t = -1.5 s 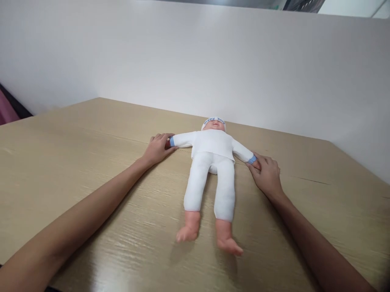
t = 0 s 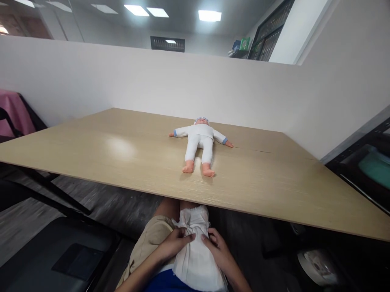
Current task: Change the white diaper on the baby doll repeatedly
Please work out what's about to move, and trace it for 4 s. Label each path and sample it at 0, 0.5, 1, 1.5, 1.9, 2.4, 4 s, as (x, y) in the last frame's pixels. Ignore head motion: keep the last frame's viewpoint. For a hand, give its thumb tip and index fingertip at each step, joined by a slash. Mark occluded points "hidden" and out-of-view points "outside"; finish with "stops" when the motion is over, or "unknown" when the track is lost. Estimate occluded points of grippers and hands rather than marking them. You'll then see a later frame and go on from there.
white diaper: (196, 245) (198, 245) (195, 236) (191, 229) (191, 205) (193, 205) hidden
left hand: (200, 231)/(198, 237) (185, 261)/(182, 231) (186, 229)/(186, 231) (182, 232)/(181, 222) (172, 162)/(175, 152) (199, 165)/(207, 167) (209, 140)/(210, 132)
right hand: (202, 234)/(202, 234) (207, 260)/(209, 257) (210, 231)/(217, 225) (188, 198)/(190, 181) (187, 196)/(190, 179) (190, 199)/(189, 178) unknown

